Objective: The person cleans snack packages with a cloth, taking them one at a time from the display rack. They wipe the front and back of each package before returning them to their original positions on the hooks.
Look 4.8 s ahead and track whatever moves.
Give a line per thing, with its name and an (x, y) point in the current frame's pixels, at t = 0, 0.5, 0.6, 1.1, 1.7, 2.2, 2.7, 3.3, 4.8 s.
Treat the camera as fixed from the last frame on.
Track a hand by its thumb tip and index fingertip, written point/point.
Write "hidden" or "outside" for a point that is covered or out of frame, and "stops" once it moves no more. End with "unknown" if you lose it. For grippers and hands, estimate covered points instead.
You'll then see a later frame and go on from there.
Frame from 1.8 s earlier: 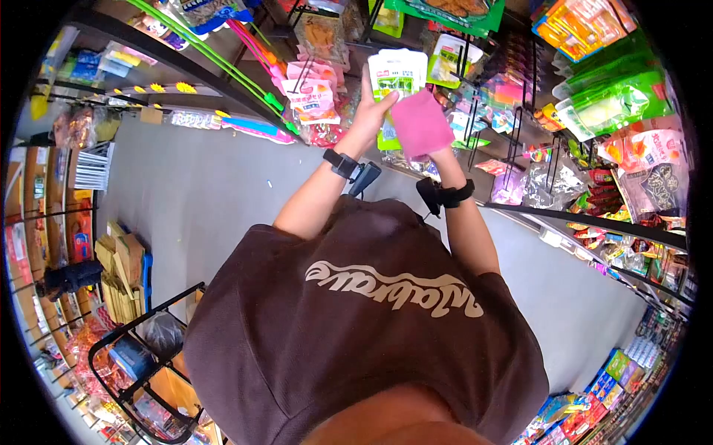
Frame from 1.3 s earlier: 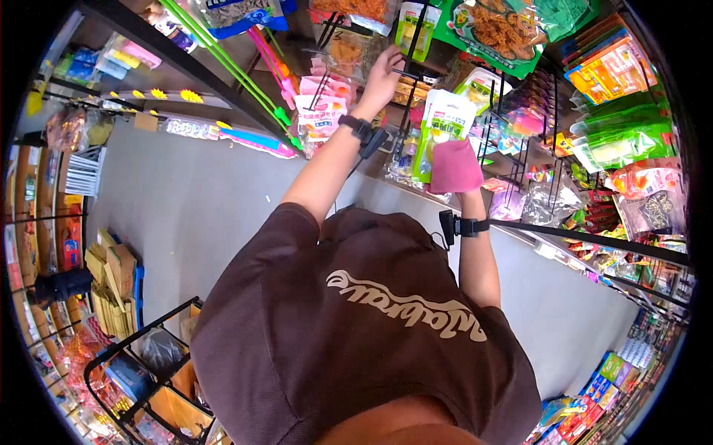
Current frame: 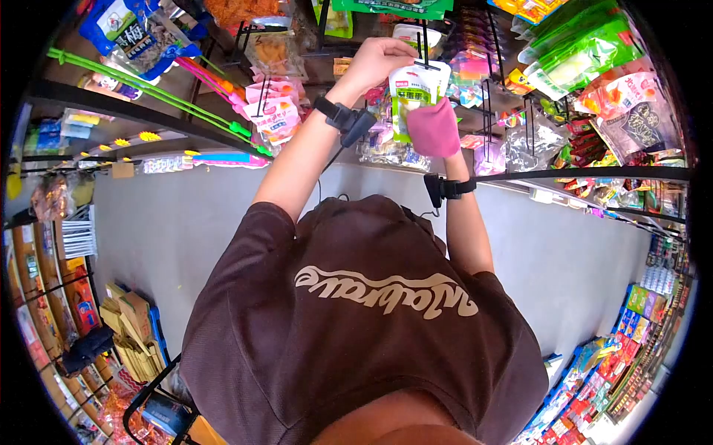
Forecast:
pink cleaning cloth: (433, 129) (431, 121) (430, 117) (435, 118) (434, 110) (449, 104) (435, 113) (412, 103) (364, 110)
bunch of green and white snack packets: (416, 97) (409, 92) (409, 88) (410, 90) (411, 82) (411, 72) (419, 67) (412, 70) (412, 70)
bunch of green and white snack packets: (333, 18) (333, 18) (333, 18) (333, 18) (333, 18) (333, 18) (333, 18) (333, 11) (336, 97)
left hand: (412, 59)/(416, 54) (409, 50)/(413, 44) (409, 47)/(412, 41) (408, 60)/(408, 52) (410, 56)/(411, 52) (415, 47)/(408, 43) (414, 51)/(411, 45) (332, 29)/(323, 22) (324, 83)/(334, 73)
right hand: (414, 111)/(422, 99) (414, 105)/(417, 97) (413, 105)/(415, 96) (416, 113)/(418, 104) (419, 97)/(421, 92) (435, 90)/(443, 75) (450, 94)/(447, 85) (415, 85)/(414, 74) (349, 97)/(354, 76)

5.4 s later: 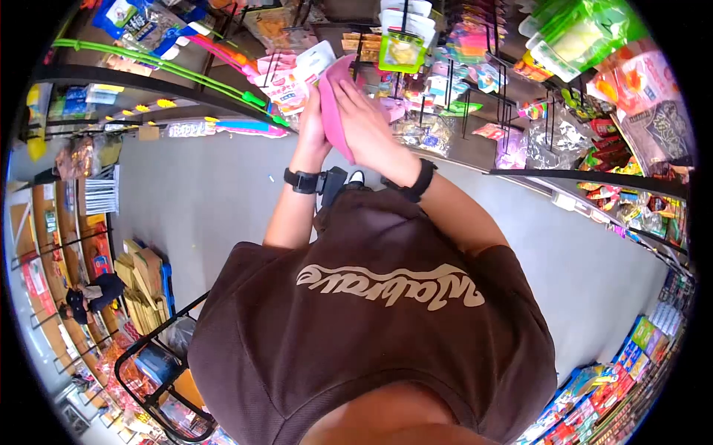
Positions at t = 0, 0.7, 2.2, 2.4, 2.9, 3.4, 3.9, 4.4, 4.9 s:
pink cleaning cloth: (338, 102) (381, 105) (337, 85) (343, 90) (365, 94) (346, 90) (342, 84) (345, 70) (408, 82)
bunch of green and white snack packets: (317, 67) (282, 100) (279, 68) (287, 71) (254, 80) (280, 94) (279, 93) (302, 76) (275, 72)
left hand: (309, 82)/(332, 73) (254, 93)/(263, 77) (258, 68)/(280, 52) (259, 61)/(276, 48) (234, 63)/(253, 53) (253, 58)/(289, 50) (275, 64)/(291, 55) (274, 54)/(292, 46) (256, 59)/(264, 51)
right hand: (337, 129)/(330, 88) (386, 79)/(371, 69) (307, 73)/(318, 44) (316, 83)/(319, 53) (366, 64)/(352, 57) (336, 70)/(331, 55) (337, 58)/(341, 45) (332, 63)/(333, 50) (431, 71)/(413, 39)

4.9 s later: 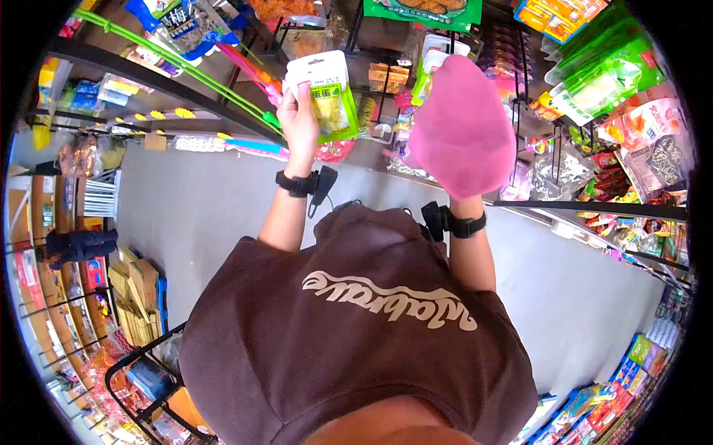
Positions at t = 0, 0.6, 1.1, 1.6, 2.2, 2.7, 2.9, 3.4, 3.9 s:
pink cleaning cloth: (463, 128) (372, 107) (361, 87) (365, 84) (354, 75) (404, 105) (443, 128) (468, 103) (461, 102)
bunch of green and white snack packets: (324, 98) (355, 101) (350, 80) (352, 74) (351, 65) (368, 40) (363, 34) stops
left hand: (305, 82)/(312, 75) (341, 84)/(336, 75) (337, 61)/(343, 58) (345, 55)/(350, 52) (346, 44)/(351, 43) (355, 20)/(357, 20) (350, 25)/(341, 16) (417, 79)/(411, 64) (426, 68)/(424, 58)
right hand: (486, 121)/(470, 88) (372, 90)/(377, 77) (366, 64)/(372, 55) (366, 61)/(372, 54) (353, 68)/(358, 53) (427, 105)/(429, 94) (462, 124)/(465, 113) (470, 90)/(478, 84) (458, 81)/(464, 76)

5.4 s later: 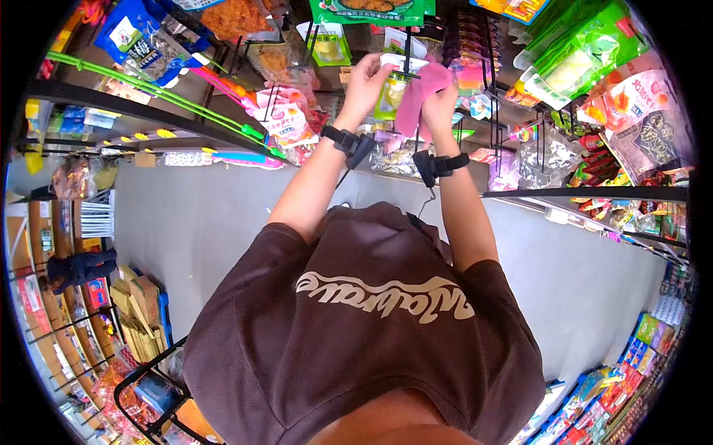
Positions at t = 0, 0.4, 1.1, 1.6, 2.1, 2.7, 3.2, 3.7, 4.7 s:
pink cleaning cloth: (421, 93) (418, 119) (330, 98) (327, 95) (326, 97) (326, 92) stops
bunch of green and white snack packets: (396, 87) (396, 108) (318, 97) (319, 91) (316, 92) (317, 89) (319, 87) (320, 85) (321, 80)
left hand: (390, 62)/(391, 56) (387, 85)/(391, 82) (301, 72)/(304, 69) (303, 65)/(306, 62) (300, 66)/(302, 63) (302, 64)/(304, 60) (302, 64)/(304, 60) (305, 66)/(304, 60) (302, 67)/(299, 58)
right hand: (419, 78)/(426, 66) (418, 99)/(424, 91) (326, 75)/(331, 67) (322, 68)/(329, 61) (320, 71)/(329, 63) (319, 66)/(326, 59) (322, 69)/(329, 58) (322, 68)/(328, 61) (325, 77)/(335, 64)

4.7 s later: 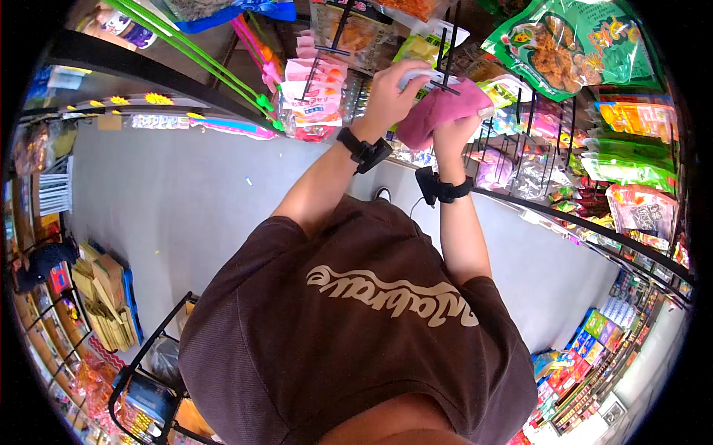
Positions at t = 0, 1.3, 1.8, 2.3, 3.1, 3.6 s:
pink cleaning cloth: (441, 111) (423, 160) (423, 151) (439, 155) (449, 162) (494, 159)
bunch of green and white snack packets: (423, 89) (425, 113) (424, 108) (427, 116) (384, 150) (452, 199)
left hand: (427, 76)/(426, 64) (426, 79)/(427, 62) (434, 81)/(434, 65) (426, 80)/(424, 63) (372, 111)/(383, 104) (465, 160)/(460, 158)
right hand: (439, 94)/(452, 83) (442, 117)/(420, 106) (443, 113)/(419, 100) (461, 117)/(436, 101) (478, 139)/(455, 129) (513, 163)/(499, 143)

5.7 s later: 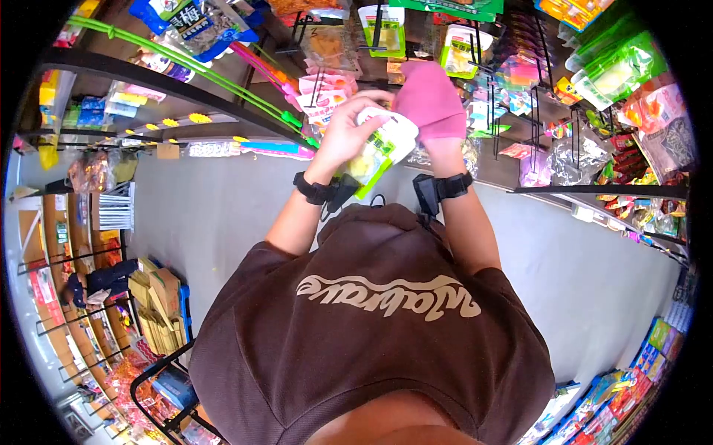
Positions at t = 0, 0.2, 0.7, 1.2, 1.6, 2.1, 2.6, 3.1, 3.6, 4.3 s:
pink cleaning cloth: (430, 101) (429, 107) (405, 130) (404, 132) (411, 124) (416, 99) (406, 91) (400, 87) (402, 86) (403, 79)
bunch of green and white snack packets: (377, 149) (361, 117) (374, 88) (364, 85) (369, 88) (385, 98) (376, 93) stops
left hand: (383, 113)/(386, 108) (339, 80)/(337, 78) (352, 69)/(341, 63) (381, 94)/(369, 77) (390, 104)/(379, 88) (393, 113)/(391, 96) (362, 88)/(360, 80) (356, 78)/(353, 63) (359, 65)/(357, 52) (369, 63)/(361, 48)
right hand: (432, 89)/(422, 72) (412, 100)/(408, 81) (420, 91)/(389, 80) (420, 93)/(391, 86) (420, 90)/(394, 83) (407, 83)/(403, 79) (384, 85)/(387, 77) (375, 92)/(382, 79) (377, 95)/(381, 83) (378, 79)/(385, 64)

